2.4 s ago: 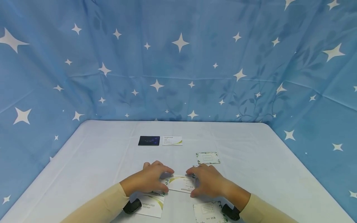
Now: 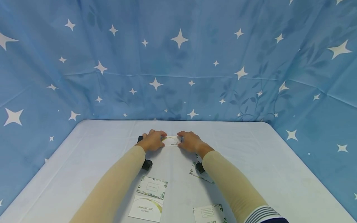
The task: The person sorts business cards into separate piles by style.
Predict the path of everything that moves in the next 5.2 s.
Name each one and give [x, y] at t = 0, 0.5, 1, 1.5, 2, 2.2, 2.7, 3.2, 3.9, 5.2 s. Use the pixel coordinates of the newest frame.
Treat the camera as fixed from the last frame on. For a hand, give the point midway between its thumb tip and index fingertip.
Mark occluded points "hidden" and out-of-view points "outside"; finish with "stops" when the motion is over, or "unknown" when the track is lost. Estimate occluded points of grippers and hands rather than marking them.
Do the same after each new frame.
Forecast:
white business card with leafy border: [200, 172] [200, 172] [200, 172] [200, 172] [204, 174] [204, 175] [200, 174] [195, 148] [195, 143] [194, 142]
left hand: [169, 141] [168, 141] [172, 142] [195, 166] [201, 173] [201, 173] [196, 174] [193, 148] [192, 144] [196, 147]
right hand: [180, 140] [181, 140] [184, 141] [204, 169] [214, 177] [214, 177] [210, 176] [207, 148] [205, 142] [207, 149]

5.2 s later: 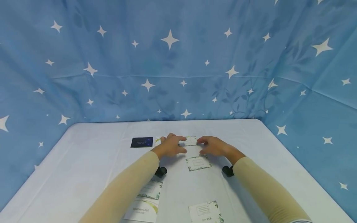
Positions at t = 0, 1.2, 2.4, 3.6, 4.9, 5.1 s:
white business card with leafy border: [198, 163] [197, 166] [187, 141] stops
left hand: [190, 146] [193, 166] [183, 142] [184, 141] [197, 198] [198, 209]
right hand: [201, 147] [207, 166] [196, 140] [197, 139] [208, 195] [213, 208]

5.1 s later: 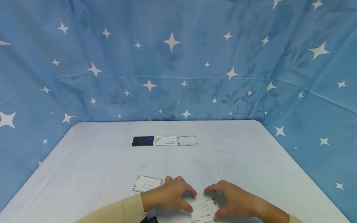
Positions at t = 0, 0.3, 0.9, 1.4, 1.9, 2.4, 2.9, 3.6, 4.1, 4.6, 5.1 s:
white business card with leafy border and bold name: [204, 211] [204, 211] [200, 206] [197, 200] [193, 194] [190, 183] [187, 170] [187, 146] [189, 141] stops
left hand: [197, 205] [198, 209] [197, 208] [194, 203] [189, 197] [184, 184] [181, 170] [183, 148] [185, 142] stops
right hand: [211, 205] [211, 209] [209, 204] [206, 199] [202, 195] [200, 184] [199, 170] [197, 148] [199, 141] stops

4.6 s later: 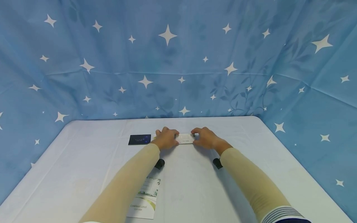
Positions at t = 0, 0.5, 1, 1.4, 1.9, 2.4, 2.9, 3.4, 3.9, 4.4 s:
white business card with leafy border: [150, 186] [150, 186] [150, 186] [150, 186] [150, 186] [150, 186] [141, 193] [140, 190] [143, 183] [157, 167]
left hand: [182, 139] [181, 139] [181, 139] [174, 141] [154, 162] [140, 183] [140, 182] [139, 185] [142, 179] [153, 164]
right hand: [195, 138] [195, 138] [194, 138] [189, 140] [170, 163] [158, 188] [156, 187] [157, 181] [157, 181] [170, 164]

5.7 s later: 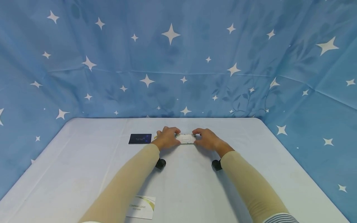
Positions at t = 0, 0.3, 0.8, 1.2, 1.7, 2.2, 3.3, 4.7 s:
white company logo card with yellow swoosh: [141, 207] [141, 207] [141, 207] [141, 207] [141, 207] [141, 207] [144, 196] [165, 139]
left hand: [183, 138] [183, 138] [182, 138] [181, 139] [163, 161] [139, 200] [141, 196] [164, 138]
right hand: [196, 137] [196, 137] [195, 138] [194, 137] [174, 161] [152, 201] [156, 197] [174, 138]

